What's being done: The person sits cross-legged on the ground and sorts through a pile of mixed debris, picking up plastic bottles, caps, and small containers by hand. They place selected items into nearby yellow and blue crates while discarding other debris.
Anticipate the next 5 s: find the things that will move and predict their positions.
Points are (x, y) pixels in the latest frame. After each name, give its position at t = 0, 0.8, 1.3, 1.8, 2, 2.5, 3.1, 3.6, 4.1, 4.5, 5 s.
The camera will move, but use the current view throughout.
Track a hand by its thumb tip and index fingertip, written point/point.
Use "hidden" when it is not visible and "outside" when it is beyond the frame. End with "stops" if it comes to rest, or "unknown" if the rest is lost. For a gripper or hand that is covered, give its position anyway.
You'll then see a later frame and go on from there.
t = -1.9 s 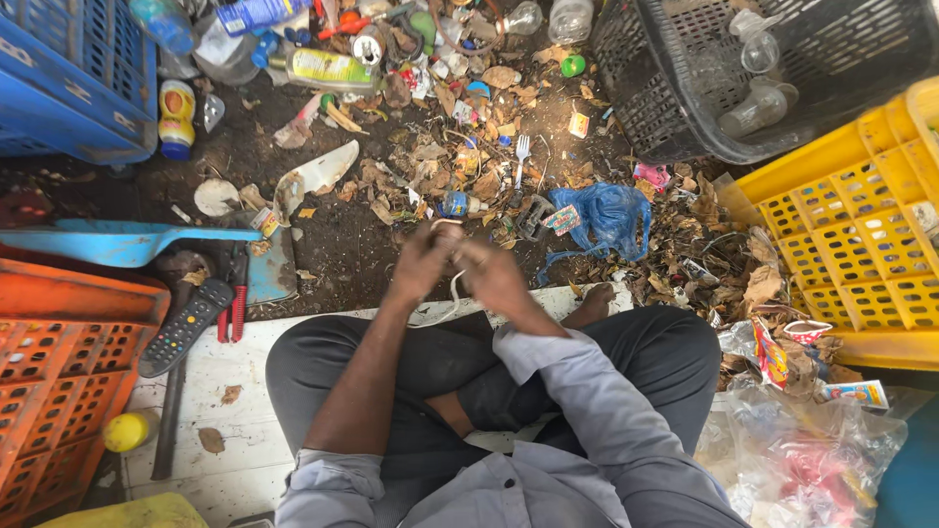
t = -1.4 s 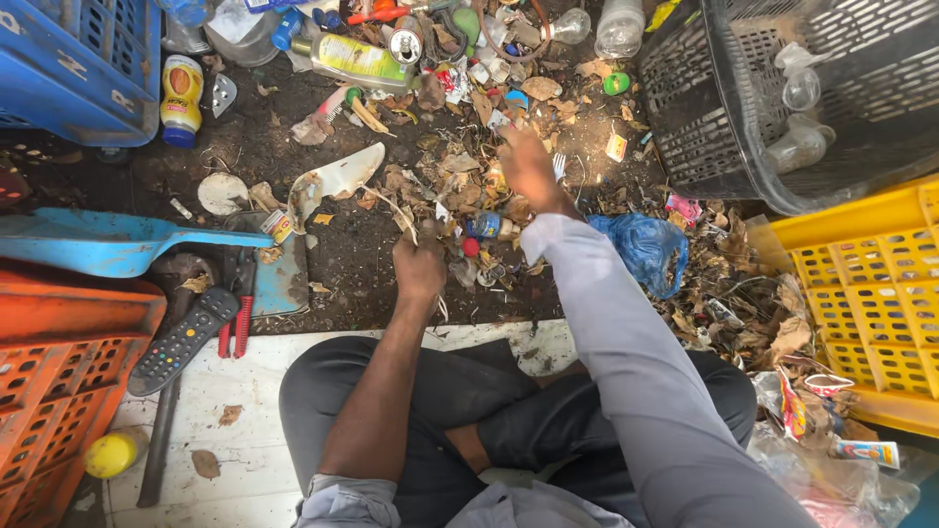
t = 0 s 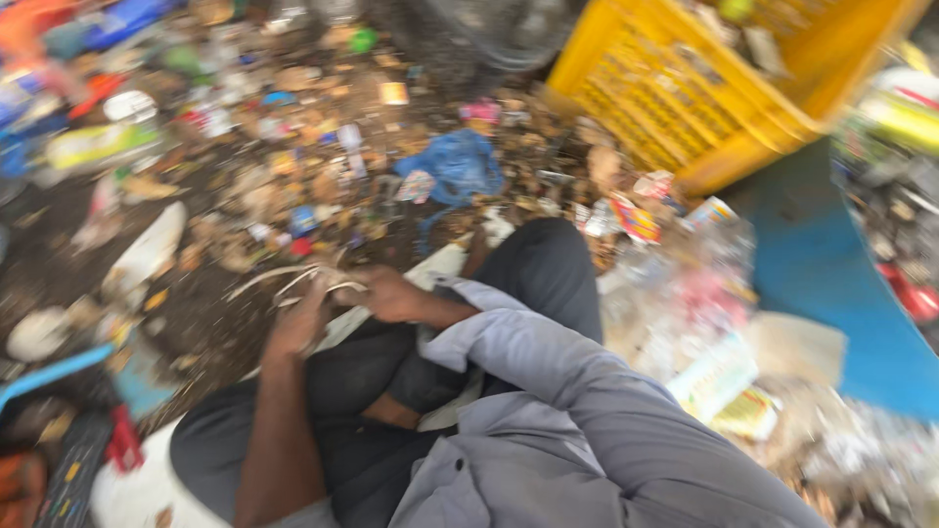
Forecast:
small blue-labelled jar: (302, 220) (302, 220) (302, 220) (302, 220) (302, 220) (302, 220) (275, 257) (290, 267) (284, 272) (207, 288) (191, 294)
beige jar lid: (309, 222) (309, 222) (309, 222) (309, 222) (309, 222) (309, 222) (300, 245) (319, 250) (326, 252) (362, 235) hidden
left hand: (324, 276)/(334, 278) (322, 267)/(321, 252) (421, 330)/(414, 290) (454, 354)/(452, 337) (444, 357)/(435, 349) (551, 456)/(550, 452) (241, 266)/(240, 257) (256, 257)/(281, 262) (252, 259)/(276, 260) (198, 285)/(208, 290) (274, 277)/(268, 250)
right hand: (336, 293)/(330, 279) outside (340, 217)/(332, 191) (330, 216)/(324, 207) (372, 122)/(363, 122) (318, 263)/(312, 259) (270, 268)/(235, 237) (282, 270)/(274, 249) (297, 262)/(288, 247) (336, 242)/(335, 232) (314, 244)/(320, 238)

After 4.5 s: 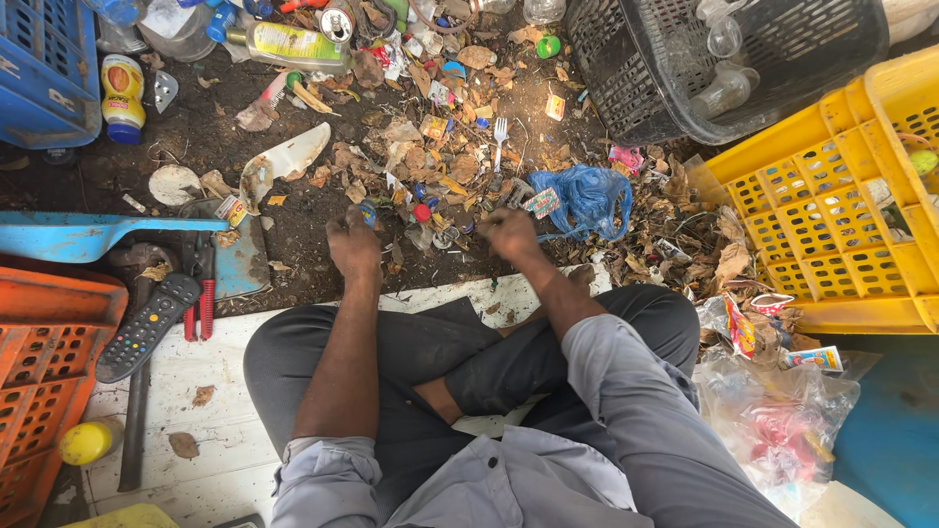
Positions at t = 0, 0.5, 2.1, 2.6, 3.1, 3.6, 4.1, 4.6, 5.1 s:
dark plastic bicycle pedal: (514, 195) (514, 195) (514, 195) (514, 195) (514, 195) (519, 202) (419, 210) (447, 220) (520, 298)
left hand: (355, 206)/(356, 213) (415, 230)/(421, 204) (425, 237)/(426, 237) (443, 221)/(447, 216) (407, 202)/(410, 199) (428, 213)/(433, 211) (436, 211)/(426, 205) (443, 204)/(445, 195) (337, 184)/(320, 171)
right hand: (481, 225)/(483, 215) (463, 218)/(467, 214) (885, 137)/(934, 119) (460, 234)/(457, 212) (479, 253)/(473, 238) (508, 199)/(520, 179) (478, 180)/(496, 163) (501, 206)/(488, 197) (537, 305)/(516, 279)

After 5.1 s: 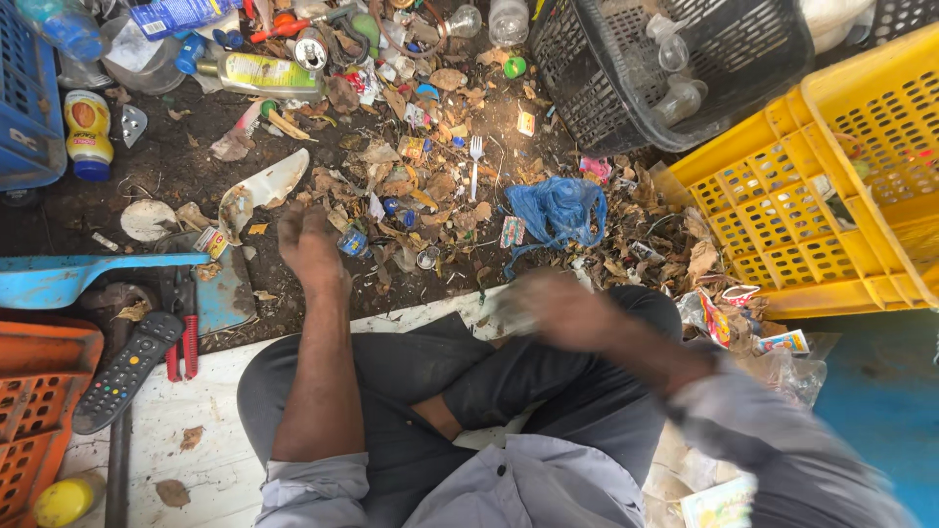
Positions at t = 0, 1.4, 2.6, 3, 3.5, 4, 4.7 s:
white plastic fork: (474, 163) hidden hidden hidden (458, 309) hidden hidden
dark blue bottle cap: (390, 205) (382, 203) hidden (438, 273) hidden hidden hidden
left hand: (318, 211)/(299, 199) (342, 205)/(342, 200) (383, 238)/(379, 235) (409, 225)/(420, 234) (312, 210)/(323, 219) (358, 244)/(332, 234) (394, 250)/(384, 235)
right hand: (526, 319)/(505, 295) (395, 224)/(401, 204) (416, 267)/(423, 261) (454, 247)/(433, 251) (480, 236)/(469, 242) unknown

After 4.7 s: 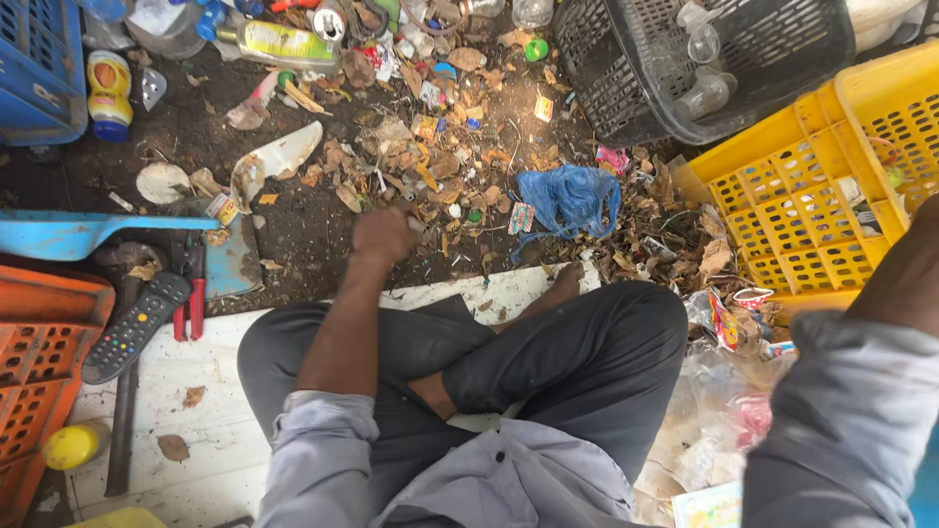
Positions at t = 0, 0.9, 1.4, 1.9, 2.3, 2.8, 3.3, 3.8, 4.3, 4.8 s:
blue plastic bag: (571, 201) (575, 208) (703, 291) (691, 258) stops
dark green bottle cap: (474, 216) (474, 216) (474, 216) (473, 219) (471, 192) hidden hidden hidden hidden (860, 200)
left hand: (411, 228)/(404, 213) (413, 205)/(408, 195) (394, 191)/(393, 183) (380, 207)/(379, 210) (387, 204)/(385, 204) (338, 182)/(340, 181) (413, 198)/(411, 202) (414, 214)/(425, 206) (412, 199)/(416, 188) (424, 196)/(427, 186)
right hand: (831, 177)/(856, 151) (560, 206)/(572, 184) (661, 243)/(665, 236) (476, 226)/(472, 205) (477, 201)/(472, 196) (396, 216)/(389, 199) (425, 229)/(436, 225) (416, 232)/(415, 224) (553, 333)/(549, 315) (863, 225)/(879, 194)

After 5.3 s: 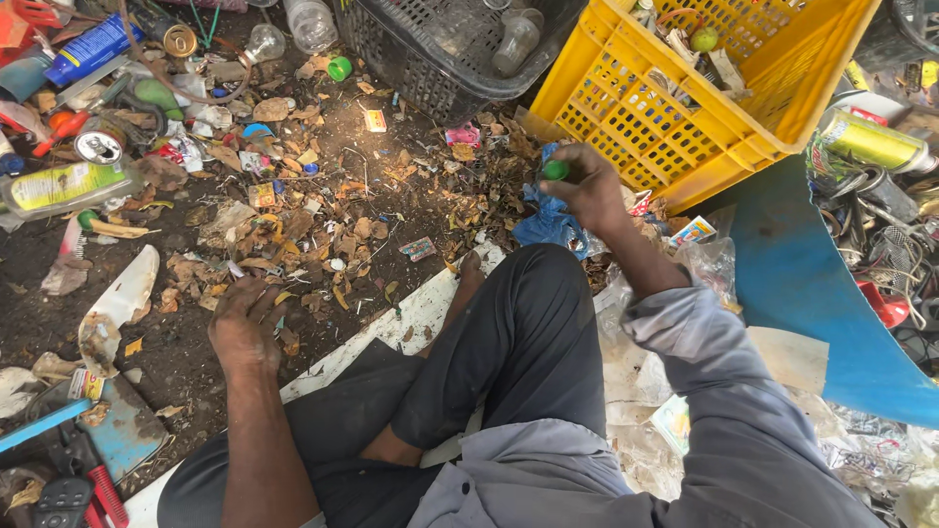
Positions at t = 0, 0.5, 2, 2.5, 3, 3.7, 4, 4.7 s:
small teal plastic piece: (286, 322) (286, 322) hidden hidden hidden (298, 297) (362, 250) (636, 88)
left hand: (247, 292)/(249, 276) (193, 304)/(191, 291) (225, 311)/(236, 310) (217, 324)/(211, 325) (223, 346)/(209, 344) (169, 327)/(153, 318) (243, 331)/(242, 293) (222, 291)/(241, 305)

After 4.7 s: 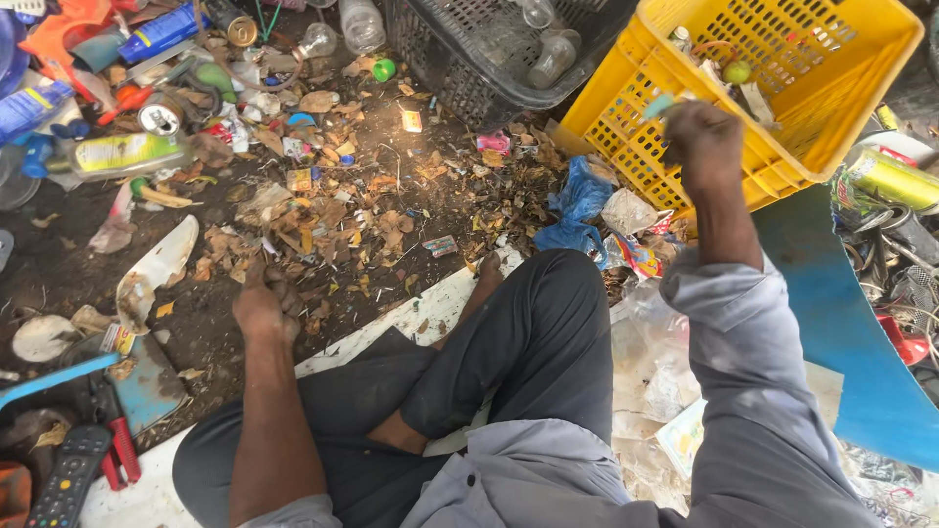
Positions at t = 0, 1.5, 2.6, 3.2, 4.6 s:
left hand: (254, 261)/(270, 276) (359, 283)/(323, 273) (336, 286)/(328, 275) (271, 283)/(269, 276) (192, 323)/(170, 298)
right hand: (685, 106)/(678, 110) (663, 204)/(679, 184) (373, 262)/(376, 253) (735, 67)/(737, 50) (349, 295)/(340, 284)

